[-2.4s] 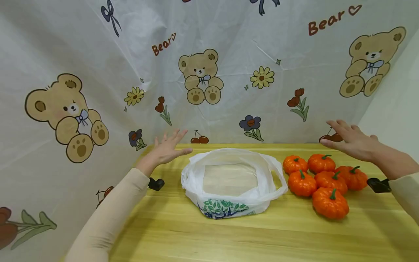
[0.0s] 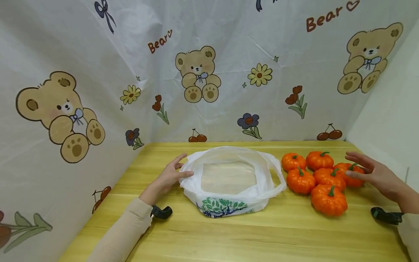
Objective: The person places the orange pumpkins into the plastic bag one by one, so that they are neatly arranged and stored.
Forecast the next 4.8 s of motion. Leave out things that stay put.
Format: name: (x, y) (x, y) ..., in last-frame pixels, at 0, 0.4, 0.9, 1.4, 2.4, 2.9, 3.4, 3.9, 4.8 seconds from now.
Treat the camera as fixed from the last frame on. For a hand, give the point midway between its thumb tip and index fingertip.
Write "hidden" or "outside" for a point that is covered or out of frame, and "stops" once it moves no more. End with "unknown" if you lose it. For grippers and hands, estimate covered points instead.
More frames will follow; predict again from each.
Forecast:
orange pumpkin: (350, 175) (350, 175) (350, 174) (352, 171) (336, 152) (319, 152) (300, 150) (278, 149) (239, 150)
right hand: (350, 161) (348, 169) (349, 171) (352, 167) (339, 149) (323, 148) (301, 149) (279, 149) (241, 148)

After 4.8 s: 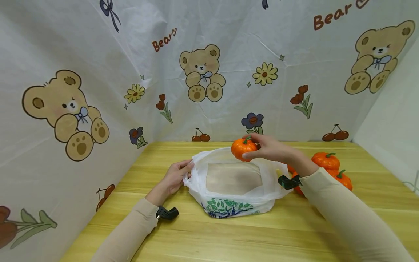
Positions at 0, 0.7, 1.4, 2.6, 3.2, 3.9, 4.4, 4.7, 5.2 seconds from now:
orange pumpkin: (244, 150) (225, 159) (218, 163) (213, 165) stops
right hand: (245, 148) (225, 159) (219, 164) (216, 163) (220, 161) (229, 162) (246, 167) (263, 168) (290, 171)

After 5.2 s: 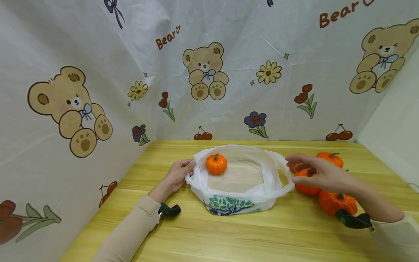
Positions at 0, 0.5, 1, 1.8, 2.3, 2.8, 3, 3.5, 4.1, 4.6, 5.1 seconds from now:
orange pumpkin: (338, 202) (338, 202) (338, 202) (340, 208) (341, 209) (337, 200) (332, 194) (312, 183) (289, 171) (272, 163) (256, 158)
right hand: (293, 171) (327, 177) (335, 188) (338, 203) (339, 204) (334, 194) (329, 187) (313, 177) (291, 169) (273, 161) (257, 156)

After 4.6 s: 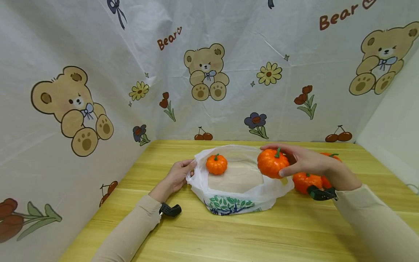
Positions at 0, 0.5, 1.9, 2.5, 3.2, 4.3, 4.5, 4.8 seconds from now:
orange pumpkin: (273, 163) (257, 158) (238, 159) (237, 159) stops
right hand: (273, 161) (257, 156) (238, 159) (238, 157) (238, 159) (245, 158) (248, 158) (257, 159)

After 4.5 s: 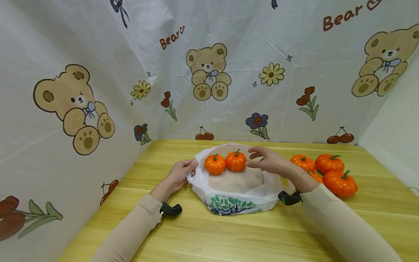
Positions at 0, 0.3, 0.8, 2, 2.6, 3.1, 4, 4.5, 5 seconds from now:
orange pumpkin: (340, 183) (340, 183) (340, 183) (340, 183) (340, 183) (340, 183) (344, 188) (347, 185) (345, 176)
right hand: (250, 158) (258, 160) (278, 162) (336, 160) (344, 161) (344, 172) (343, 181) (348, 179) (345, 169)

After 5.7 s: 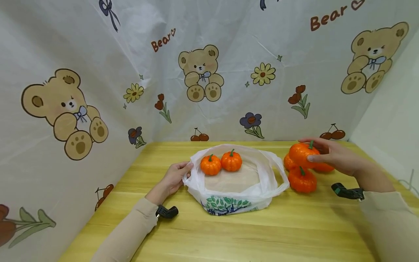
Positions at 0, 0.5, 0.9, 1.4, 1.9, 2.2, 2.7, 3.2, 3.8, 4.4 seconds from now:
orange pumpkin: (304, 155) (286, 154) (271, 153) (259, 157) (252, 160) (252, 162) stops
right hand: (308, 151) (287, 149) (271, 149) (259, 153) (251, 157) (251, 159) (254, 161) (253, 163) (256, 166) (259, 166)

